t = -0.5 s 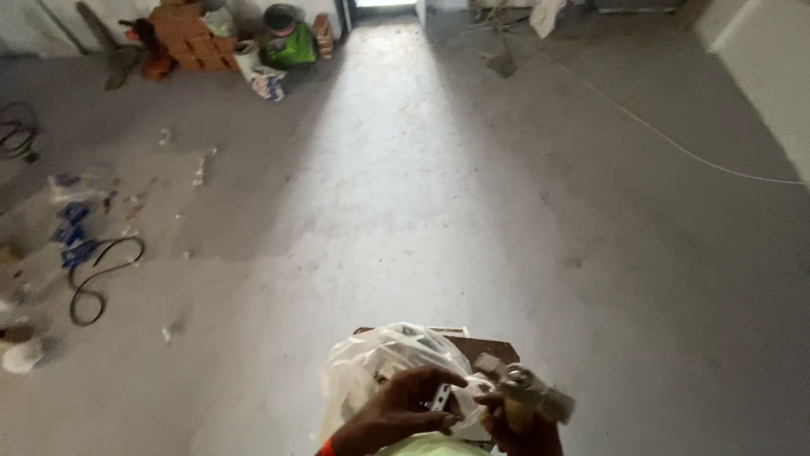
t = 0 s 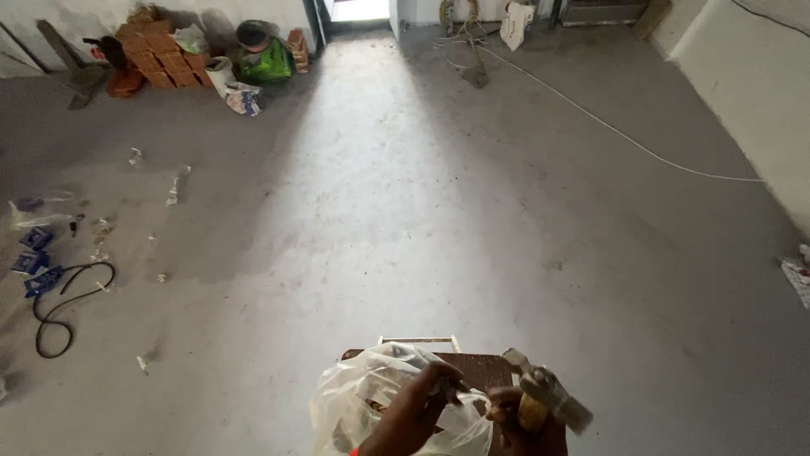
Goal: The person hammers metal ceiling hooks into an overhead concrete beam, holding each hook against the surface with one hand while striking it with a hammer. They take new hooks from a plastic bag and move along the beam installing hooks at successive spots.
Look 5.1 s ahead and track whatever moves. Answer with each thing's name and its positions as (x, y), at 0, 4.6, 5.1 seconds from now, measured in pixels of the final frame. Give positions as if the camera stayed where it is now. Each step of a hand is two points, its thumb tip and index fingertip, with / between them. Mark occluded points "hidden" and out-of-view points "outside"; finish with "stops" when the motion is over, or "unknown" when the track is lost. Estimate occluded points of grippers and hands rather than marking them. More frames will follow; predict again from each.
left hand: (455, 401)/(461, 377) outside outside

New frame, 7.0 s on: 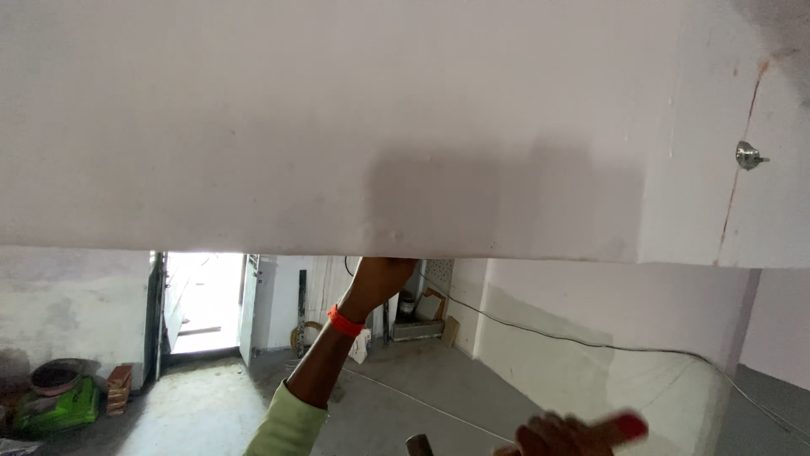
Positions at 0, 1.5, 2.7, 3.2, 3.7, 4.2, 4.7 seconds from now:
hammer with red-tipped wooden handle: hidden (524, 426) (531, 302) (539, 313) (543, 313) (548, 286) (545, 344)
left hand: (415, 252)/(413, 252) (423, 242)/(425, 235) stops

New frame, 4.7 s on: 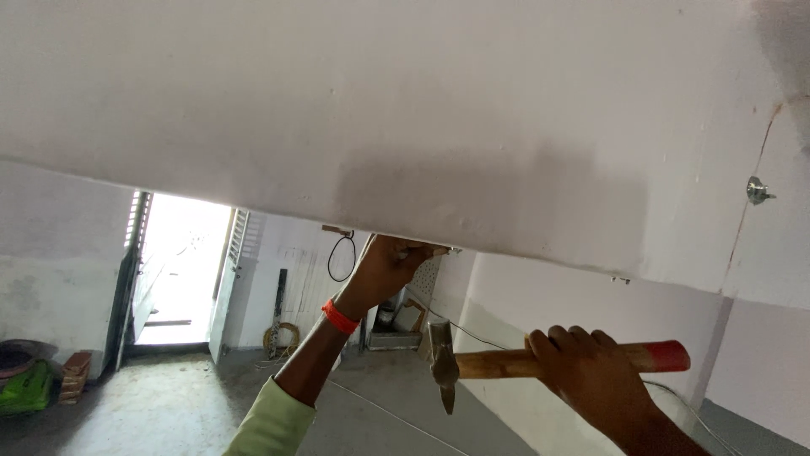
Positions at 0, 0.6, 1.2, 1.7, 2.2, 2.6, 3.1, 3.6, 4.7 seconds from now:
hammer with red-tipped wooden handle: (538, 364) (531, 375) (544, 307) (546, 309) (544, 346) (548, 322) (548, 330) (552, 332) (545, 309)
small metal ceiling hook bracket: (448, 250) (450, 247) (451, 246) (454, 244) (456, 244) (458, 243) (461, 243) (458, 243) (454, 234)
left hand: (428, 250)/(432, 243) (432, 248)/(439, 239) (434, 247)/(440, 236) (437, 245)/(445, 239) (440, 243)/(450, 236) (444, 244)/(453, 237) (441, 242)/(456, 234) (439, 242)/(456, 233) (435, 234)/(445, 226)
right hand: (542, 366)/(543, 347) (540, 375)/(537, 354) (546, 308)/(555, 298) (548, 305)/(557, 301) (549, 339)/(541, 318) (560, 315)/(558, 309) (555, 323)/(549, 307) (555, 332)/(552, 312) (544, 310)/(548, 292)

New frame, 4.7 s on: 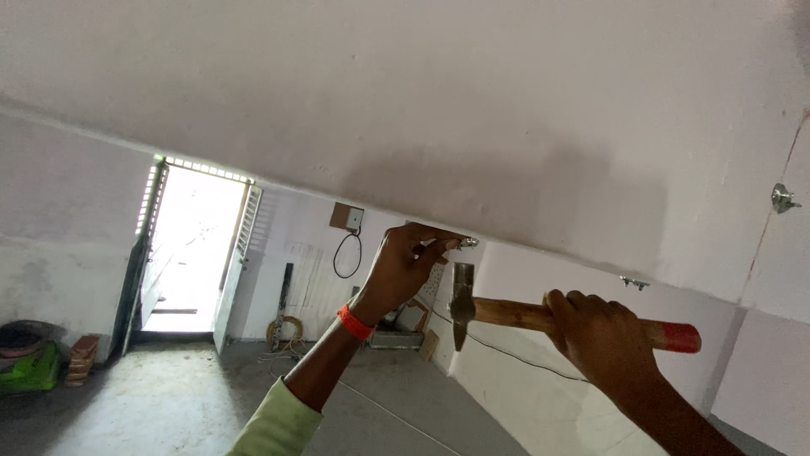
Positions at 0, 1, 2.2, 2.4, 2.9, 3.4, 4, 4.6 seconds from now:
hammer with red-tipped wooden handle: (552, 320) (537, 380) (531, 431) (531, 433) (552, 324) (555, 323) (557, 317) (562, 308)
right hand: (551, 322)/(555, 304) (541, 384)/(540, 356) (530, 430)/(530, 397) (530, 430)/(529, 401) (553, 324)/(555, 302) (555, 319)/(561, 304) (564, 313)/(569, 307) (558, 308)/(569, 298)

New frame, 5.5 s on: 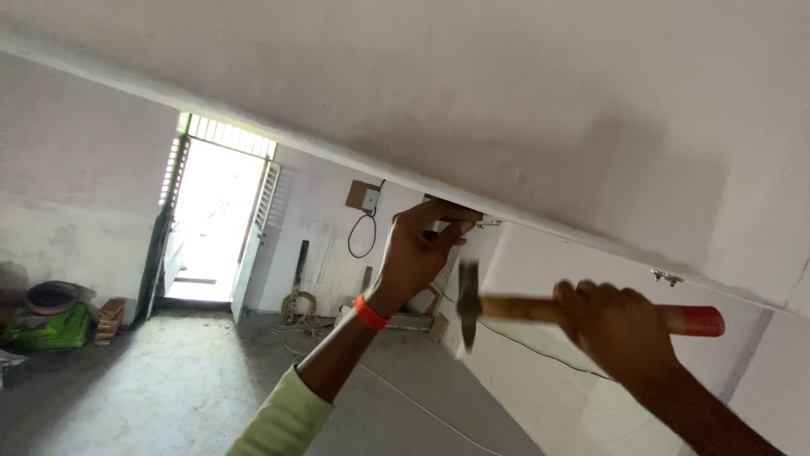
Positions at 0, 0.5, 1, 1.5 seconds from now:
hammer with red-tipped wooden handle: (566, 313) (559, 315) (567, 297) (559, 293)
left hand: (464, 225)/(473, 210) (466, 220)/(458, 215) (463, 213)/(454, 209) (456, 215)/(446, 212)
right hand: (569, 306)/(579, 304) (558, 313)/(561, 294) (574, 293)/(581, 288) (564, 287)/(576, 289)

